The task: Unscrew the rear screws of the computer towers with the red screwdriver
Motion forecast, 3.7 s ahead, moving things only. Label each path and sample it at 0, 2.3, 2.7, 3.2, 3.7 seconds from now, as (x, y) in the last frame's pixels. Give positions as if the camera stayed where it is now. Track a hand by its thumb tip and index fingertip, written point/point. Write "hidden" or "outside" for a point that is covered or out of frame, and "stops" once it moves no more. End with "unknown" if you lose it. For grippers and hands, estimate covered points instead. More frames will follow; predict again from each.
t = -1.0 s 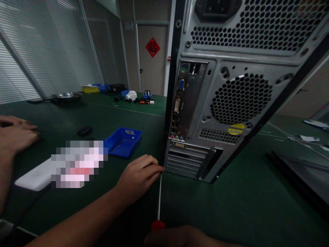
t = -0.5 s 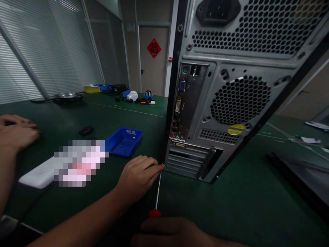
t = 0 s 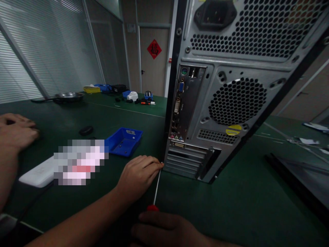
left hand: (160, 168)/(163, 167) (163, 166)/(164, 155) (167, 165)/(169, 155) stops

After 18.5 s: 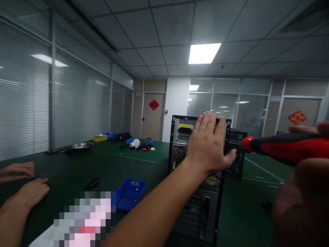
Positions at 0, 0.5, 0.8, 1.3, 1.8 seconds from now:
red and black screwdriver: hidden (159, 108) (144, 129) (121, 162) (120, 166)
left hand: (236, 147)/(225, 117) (198, 115)/(195, 120) unknown

